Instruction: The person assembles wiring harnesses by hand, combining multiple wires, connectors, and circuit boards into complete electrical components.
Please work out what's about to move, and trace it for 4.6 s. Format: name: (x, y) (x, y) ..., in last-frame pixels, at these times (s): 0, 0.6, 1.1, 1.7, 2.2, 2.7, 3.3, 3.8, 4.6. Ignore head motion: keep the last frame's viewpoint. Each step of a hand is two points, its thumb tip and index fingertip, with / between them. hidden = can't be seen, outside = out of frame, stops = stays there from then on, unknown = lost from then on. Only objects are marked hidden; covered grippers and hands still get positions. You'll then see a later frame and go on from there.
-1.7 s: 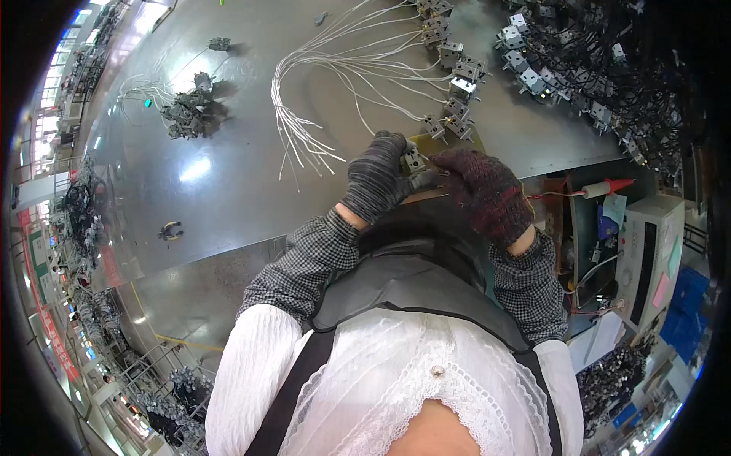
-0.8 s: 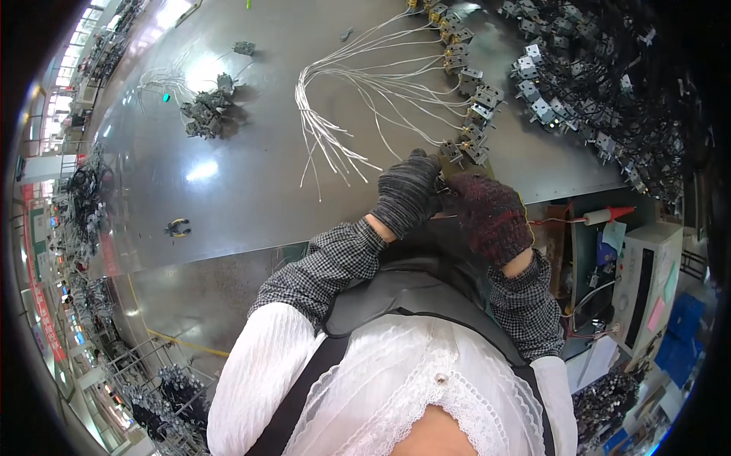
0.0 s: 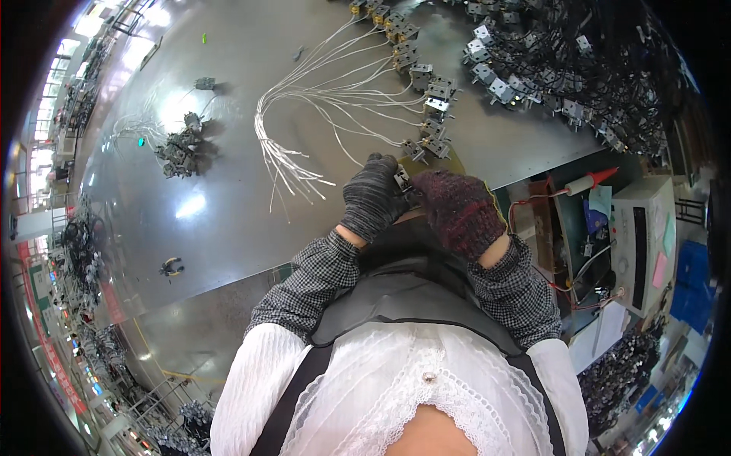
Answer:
bundle of white wires with metal thermostat switches: (360, 97) (361, 97) (361, 97) (310, 93) (279, 78) (304, 98) (319, 119) stops
small test probe with yellow wire: hidden hidden (422, 169) (467, 121) hidden hidden hidden hidden hidden
left hand: (408, 191)/(396, 168) (415, 193)/(396, 167) (415, 193)/(386, 164) (248, 81)/(226, 79) (399, 34)/(361, 12) (405, 140)/(400, 104) (429, 203)/(429, 157) (423, 183)/(423, 159) (438, 190)/(431, 160)
right hand: (429, 200)/(418, 183) (433, 197)/(420, 180) (442, 190)/(431, 172) (467, 129)/(466, 101) (469, 116)/(476, 99) (498, 114)/(520, 110) (464, 207)/(467, 187) (443, 213)/(457, 199) (447, 218)/(455, 194)

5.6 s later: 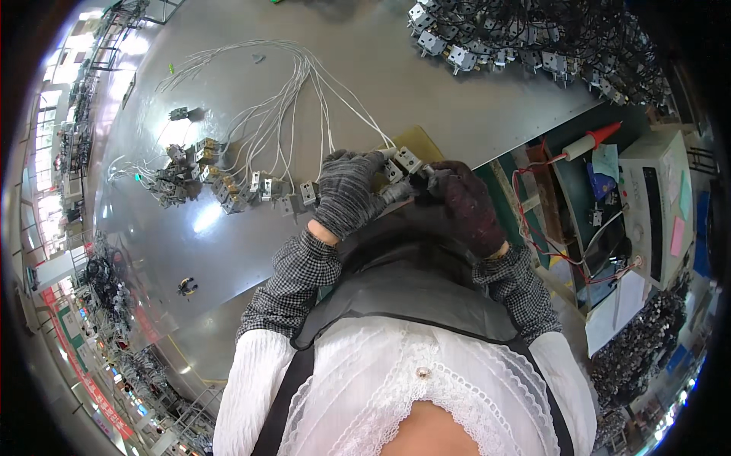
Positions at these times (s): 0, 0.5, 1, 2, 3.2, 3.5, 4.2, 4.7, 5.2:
small metal adjusting key: (425, 174) (430, 177) (428, 190) (423, 188) hidden hidden hidden (438, 160) (437, 169)
left hand: (405, 186)/(391, 152) (398, 175)/(394, 146) (401, 175)/(394, 150) (389, 185)/(382, 133) (413, 184)/(403, 147) (412, 177)/(402, 142) (416, 175)/(402, 142) (404, 187)/(391, 151) (410, 177)/(397, 150)
right hand: (426, 196)/(427, 174) (441, 185)/(436, 171) (422, 204)/(425, 184) (419, 225)/(423, 194) (429, 203)/(428, 180) (429, 209)/(431, 184) (426, 207)/(444, 169) (438, 184)/(436, 165) (424, 202)/(428, 179)

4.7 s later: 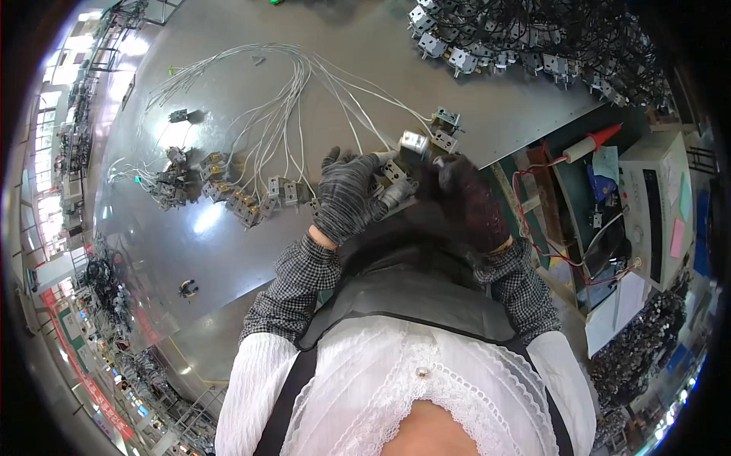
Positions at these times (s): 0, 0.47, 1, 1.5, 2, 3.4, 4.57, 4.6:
bundle of white wires with metal thermostat switches: (282, 125) (285, 125) (282, 123) (282, 124) (283, 126) (286, 126) (299, 128) (299, 128)
small metal adjusting key: (439, 163) (438, 172) (436, 182) (435, 191) (441, 156) hidden (430, 192) (429, 193)
left hand: (404, 190)/(391, 155) (410, 180)/(398, 153) (409, 180)/(398, 153) (414, 181)/(398, 146) (407, 186)/(398, 152) (418, 178)/(405, 144) (404, 184)/(390, 151) (405, 183)/(392, 149)
right hand: (439, 187)/(436, 169) (425, 205)/(428, 182) (427, 209)/(425, 189) (425, 220)/(430, 189) (457, 160)/(448, 152) (425, 207)/(430, 185) stops

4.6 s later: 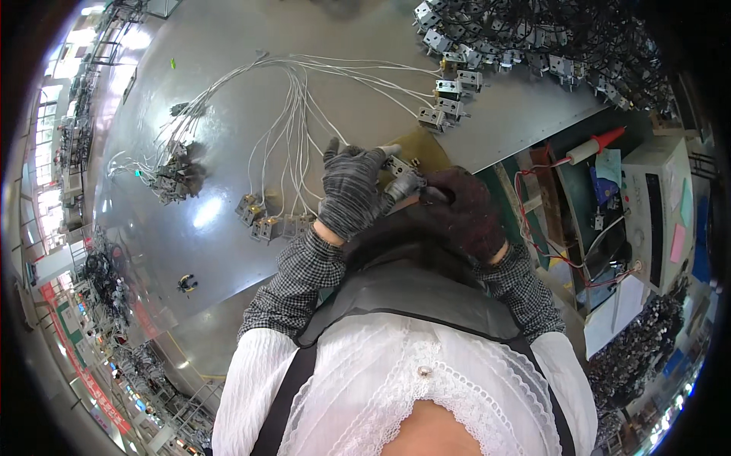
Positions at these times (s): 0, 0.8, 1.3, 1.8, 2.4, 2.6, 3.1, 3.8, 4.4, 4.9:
bundle of white wires with metal thermostat switches: (303, 123) (304, 123) (304, 122) (315, 125) (319, 124) (320, 124) (320, 122) (320, 124) (321, 125) (329, 120)
small metal adjusting key: (433, 192) (434, 189) (434, 188) (435, 139) hidden hidden hidden (434, 192) (432, 178) (436, 188)
right hand: (429, 200)/(433, 181) (432, 203)/(437, 181) (430, 218)/(426, 192) (446, 145)/(441, 137) (439, 202)/(439, 178) (434, 205)/(433, 179) (433, 209)/(433, 186) (430, 228)/(432, 195) (436, 193)/(439, 172) (424, 218)/(427, 187)

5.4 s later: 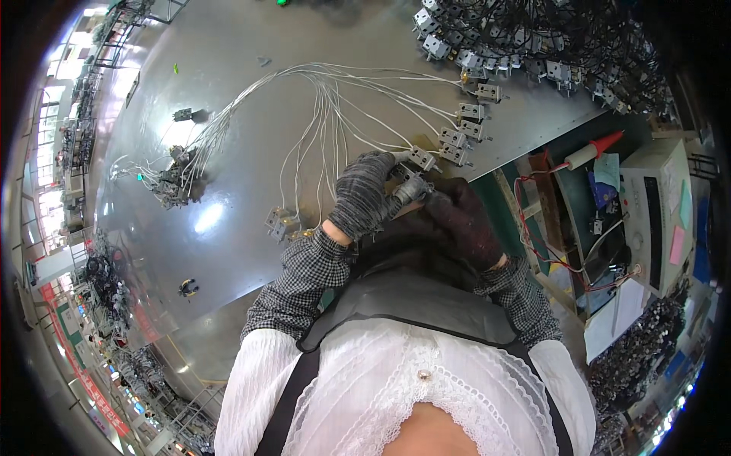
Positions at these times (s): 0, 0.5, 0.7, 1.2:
small metal adjusting key: (435, 198) (435, 201) (434, 202) (420, 201)
left hand: (417, 185)/(409, 153) (412, 182)/(402, 156) (420, 186)/(400, 161) (389, 246)/(383, 193)
right hand: (425, 219)/(426, 193) (426, 221)/(431, 194) (430, 206)/(439, 192) (425, 204)/(418, 198)

